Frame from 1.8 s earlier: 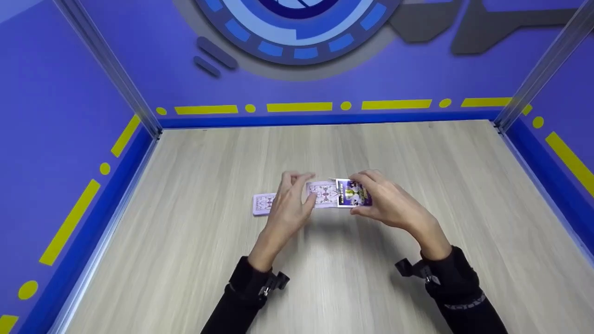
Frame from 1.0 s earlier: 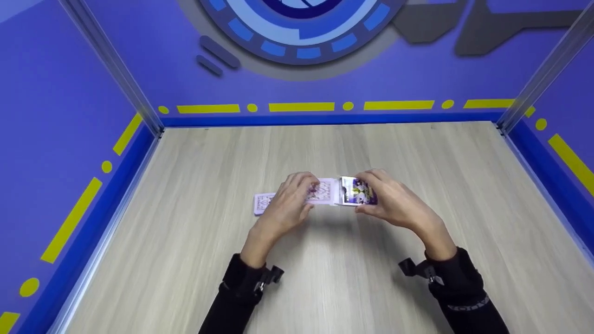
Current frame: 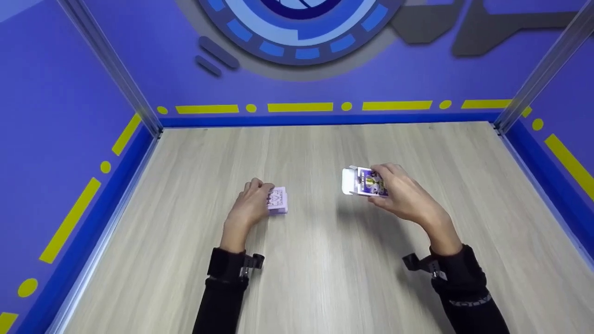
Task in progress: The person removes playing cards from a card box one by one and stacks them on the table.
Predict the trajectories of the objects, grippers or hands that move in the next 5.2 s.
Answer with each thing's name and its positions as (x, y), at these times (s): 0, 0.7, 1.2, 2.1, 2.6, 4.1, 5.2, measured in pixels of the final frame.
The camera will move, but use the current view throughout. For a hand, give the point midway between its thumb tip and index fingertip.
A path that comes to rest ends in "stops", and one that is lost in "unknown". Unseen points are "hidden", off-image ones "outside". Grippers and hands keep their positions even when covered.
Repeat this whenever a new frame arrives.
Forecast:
purple card box: (371, 182) (369, 185) (369, 185) (369, 185) (355, 193) (352, 194) (359, 189)
left hand: (273, 201) (275, 202) (274, 203) (284, 181) (331, 192) (323, 190) (321, 193)
right hand: (373, 188) (370, 192) (370, 192) (370, 192) (356, 199) (352, 200) (359, 196)

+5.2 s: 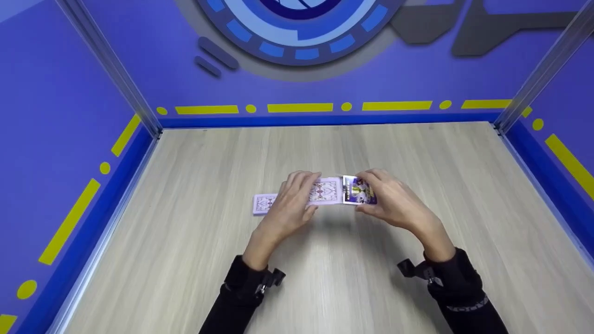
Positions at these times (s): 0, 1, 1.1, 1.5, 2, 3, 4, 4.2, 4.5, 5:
purple card box: (359, 190) (373, 183) (374, 183) (372, 183) (371, 184) (371, 185) (350, 198) (349, 198) (350, 198) (355, 193)
pink-backed playing card: (320, 190) (273, 193) (272, 196) (271, 201) stops
left hand: (321, 194) (273, 195) (273, 197) (272, 202) (272, 204) (279, 190) (332, 196) (332, 196) (331, 197) (325, 189)
right hand: (359, 197) (374, 189) (374, 189) (373, 191) (372, 192) (371, 191) (350, 203) (349, 204) (349, 205) (355, 200)

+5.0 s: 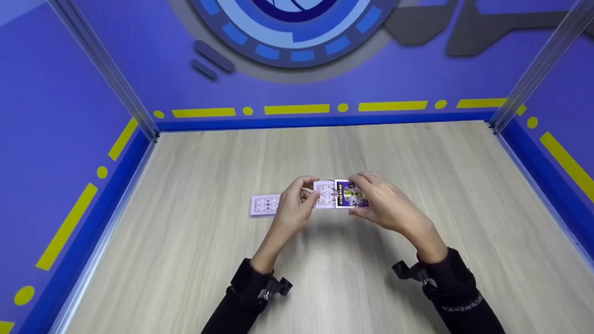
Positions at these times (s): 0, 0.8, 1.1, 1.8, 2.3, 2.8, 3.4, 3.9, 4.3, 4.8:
purple card box: (352, 193) (354, 192) (353, 193) (361, 188) (365, 184) (364, 185) (364, 185) (365, 185) (364, 185) (360, 187)
pink-backed playing card: (327, 194) (321, 196) (319, 196) (285, 184) (268, 192) (268, 201) stops
left hand: (322, 190) (323, 204) (323, 201) (288, 188) (271, 194) (271, 202) (272, 205) (272, 205) (282, 190) (321, 190)
right hand: (352, 199) (354, 198) (352, 200) (360, 195) (364, 192) (364, 192) (363, 192) (363, 192) (364, 192) (360, 194)

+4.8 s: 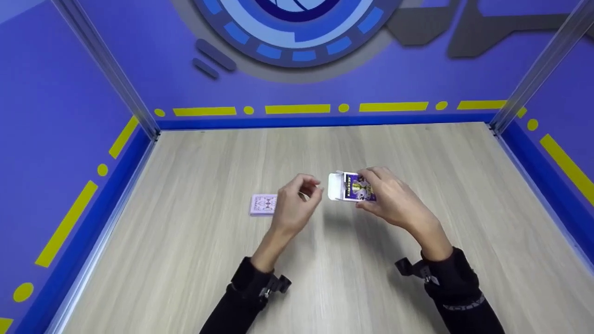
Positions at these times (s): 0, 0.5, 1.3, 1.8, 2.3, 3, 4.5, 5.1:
purple card box: (360, 187) (348, 194) (346, 198) (352, 192) (352, 192) (360, 187) (371, 183) (370, 183)
pink-backed playing card: hidden hidden hidden (324, 192) (320, 193) (306, 188) (268, 200) (268, 203)
left hand: (322, 189) (329, 194) (329, 197) (317, 188) (324, 200) (307, 191) (272, 201) (272, 205)
right hand: (360, 194) (348, 200) (346, 204) (352, 198) (353, 199) (359, 195) (373, 189) (372, 189)

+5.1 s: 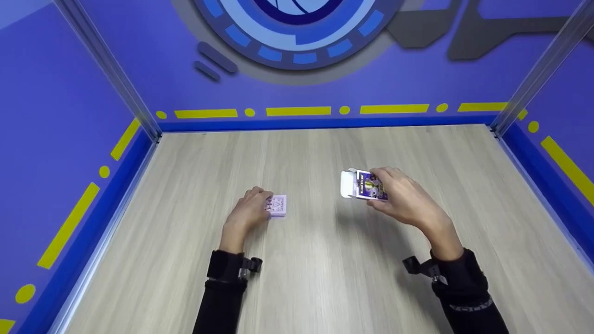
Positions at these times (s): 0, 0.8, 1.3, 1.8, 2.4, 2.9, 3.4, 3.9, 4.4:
purple card box: (371, 185) (371, 185) (365, 189) (351, 194) (347, 199) (353, 193) (351, 194) (357, 191) (374, 181)
pink-backed playing card: hidden hidden hidden hidden hidden (322, 194) (319, 196) (314, 191) (285, 180)
left hand: (273, 207) (275, 206) (310, 186) (328, 200) (329, 201) (317, 189) (325, 201) (316, 197) (287, 185)
right hand: (373, 191) (372, 193) (366, 195) (351, 201) (348, 203) (353, 200) (352, 201) (357, 198) (372, 189)

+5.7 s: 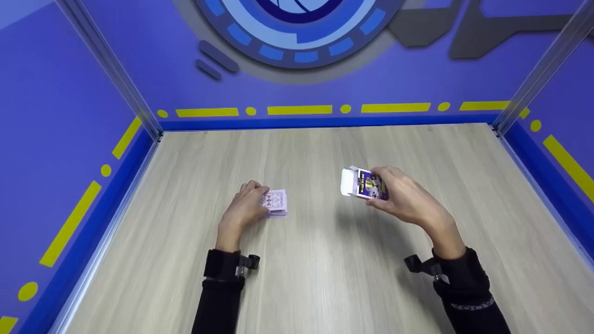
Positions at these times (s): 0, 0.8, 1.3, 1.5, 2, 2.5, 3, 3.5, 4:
purple card box: (371, 184) (372, 184) (371, 185) (371, 185) (368, 187) (355, 195) (348, 201) (349, 201) (352, 197)
left hand: (270, 203) (273, 205) (273, 206) (274, 207) (285, 180) (331, 199) (332, 201) (328, 199) (324, 200)
right hand: (372, 191) (371, 192) (371, 193) (371, 193) (369, 194) (356, 201) (349, 206) stops

